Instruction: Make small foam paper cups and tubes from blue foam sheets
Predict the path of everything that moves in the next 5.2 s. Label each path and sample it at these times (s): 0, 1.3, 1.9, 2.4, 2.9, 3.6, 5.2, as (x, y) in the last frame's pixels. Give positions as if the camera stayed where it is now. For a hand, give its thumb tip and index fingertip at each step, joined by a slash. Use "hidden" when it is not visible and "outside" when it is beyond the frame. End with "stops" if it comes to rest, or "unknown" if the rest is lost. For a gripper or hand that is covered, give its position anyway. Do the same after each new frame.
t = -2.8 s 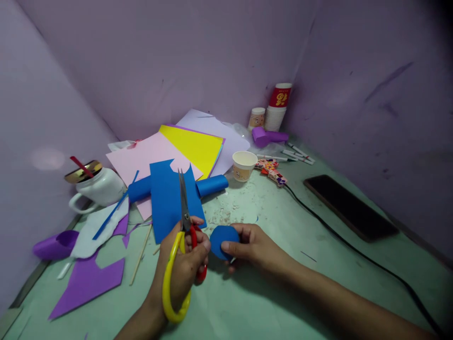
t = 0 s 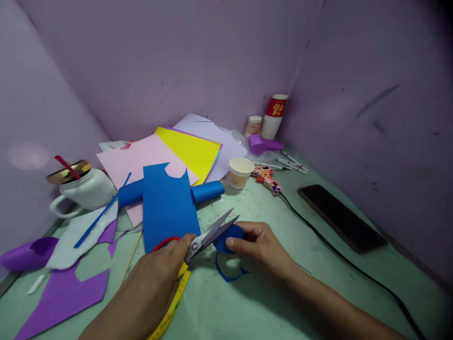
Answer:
scissors with red and yellow handles: (191, 251) (185, 247) (181, 242) (175, 240) (177, 241) (180, 242) (197, 247)
blue foam circle: (229, 238) (222, 259) (213, 237) (214, 247) (214, 244) (231, 226) (230, 231)
left hand: (183, 263)/(197, 241) (215, 250)/(200, 232) (210, 242)/(191, 226) (206, 242)/(186, 225) (208, 244)/(188, 227) (190, 243)/(188, 223) (189, 264)/(200, 234)
right hand: (224, 243)/(225, 246) (218, 266)/(221, 263) (219, 244)/(220, 240) (220, 252)/(218, 235) (220, 249)/(222, 234) (229, 225)/(231, 223) (228, 235)/(233, 231)

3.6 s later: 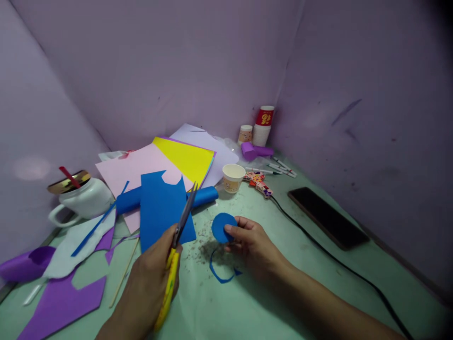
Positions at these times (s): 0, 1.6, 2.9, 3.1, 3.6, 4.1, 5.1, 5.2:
scissors with red and yellow handles: (176, 246) (192, 250) (168, 249) (174, 249) (161, 246) (176, 251) (194, 253) (194, 252)
blue foam circle: (224, 228) (222, 232) (217, 243) (210, 263) (199, 247) (209, 247) (223, 233) (223, 233)
left hand: (185, 245)/(183, 228) (185, 267)/(195, 237) (190, 244)/(184, 235) (199, 249)/(190, 237) (190, 242)/(174, 228) (205, 251)/(190, 237) (189, 272)/(198, 235) (189, 270)/(199, 235)
right hand: (221, 226)/(224, 225) (220, 235)/(225, 233) (214, 243)/(216, 241) (207, 261)/(209, 261) (209, 258)/(208, 249) (211, 245)/(213, 244) (220, 233)/(221, 235) (220, 234)/(221, 236)

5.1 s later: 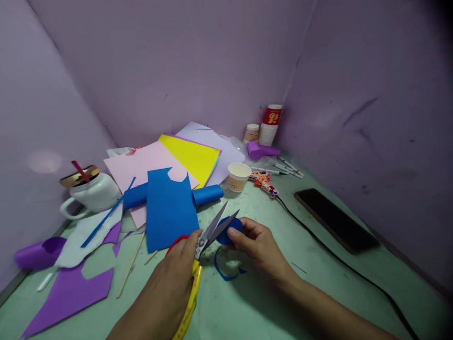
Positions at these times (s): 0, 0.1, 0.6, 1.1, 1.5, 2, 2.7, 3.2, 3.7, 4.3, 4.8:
left hand: (194, 267)/(203, 232) (194, 266)/(204, 232) (196, 262)/(207, 235) (189, 267)/(204, 239) (185, 264)/(202, 242) (186, 264)/(205, 248) (184, 266)/(200, 236) stops

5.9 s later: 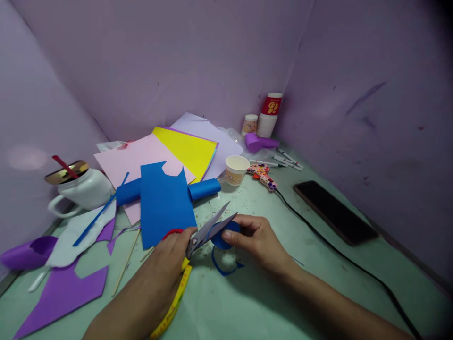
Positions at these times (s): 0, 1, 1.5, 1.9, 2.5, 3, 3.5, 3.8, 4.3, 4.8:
scissors with red and yellow handles: (191, 246) (187, 248) (185, 249) (165, 239) (141, 228) (176, 236) (169, 237) (167, 236) (164, 234) (176, 237)
blue foam circle: (225, 234) (225, 235) (227, 237) (229, 226) (226, 222) (212, 264) (209, 254) (208, 249) (212, 241) (213, 242)
left hand: (183, 265)/(198, 233) (177, 260)/(196, 236) (176, 261)/(195, 243) unknown
right hand: (220, 235)/(220, 234) (221, 237)/(219, 235) (223, 240)/(220, 239) (223, 224)/(224, 215) (231, 215)/(220, 208) (229, 272)/(202, 237) (224, 270)/(205, 234) (212, 247)/(210, 238) (213, 245)/(214, 245) (213, 249)/(213, 245)

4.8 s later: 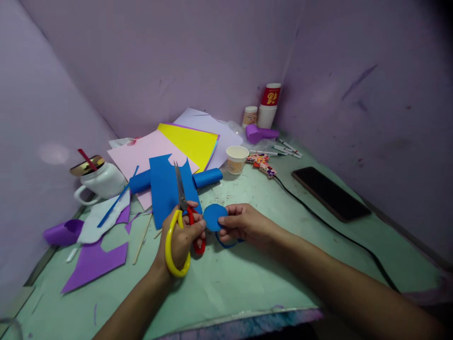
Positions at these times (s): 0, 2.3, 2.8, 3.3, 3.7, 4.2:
scissors with red and yellow handles: (183, 213) (127, 217) stops
blue foam circle: (215, 217) (230, 197) (240, 200) (201, 183) (223, 222) (276, 261)
blue foam tube: (207, 178) (238, 163) (267, 180) (299, 198) (284, 192) (312, 219)
left hand: (208, 219)/(194, 206) (207, 222)/(211, 220) (228, 205)/(228, 205) (190, 188)/(182, 183) (217, 225)/(211, 217) (254, 261)/(265, 256)
right hand: (216, 224)/(216, 221) (235, 181)/(232, 158) unknown

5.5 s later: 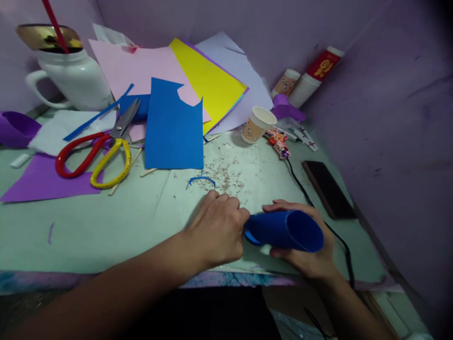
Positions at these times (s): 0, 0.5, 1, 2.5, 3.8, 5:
blue foam circle: (253, 234) (252, 234) (251, 234) (289, 232) hidden hidden
blue foam tube: (285, 230) (284, 229) (279, 229) (278, 221) (274, 222) (278, 222)
left hand: (239, 227)/(240, 227) (240, 229)/(240, 230) (237, 229)/(240, 229) (282, 231)/(287, 202) (241, 207)/(238, 208) (284, 239)/(296, 207)
right hand: (272, 250)/(288, 208) (267, 246)/(284, 207) (260, 247)/(274, 210) (297, 228)/(297, 206) (265, 245)/(264, 209) (270, 244)/(269, 208)

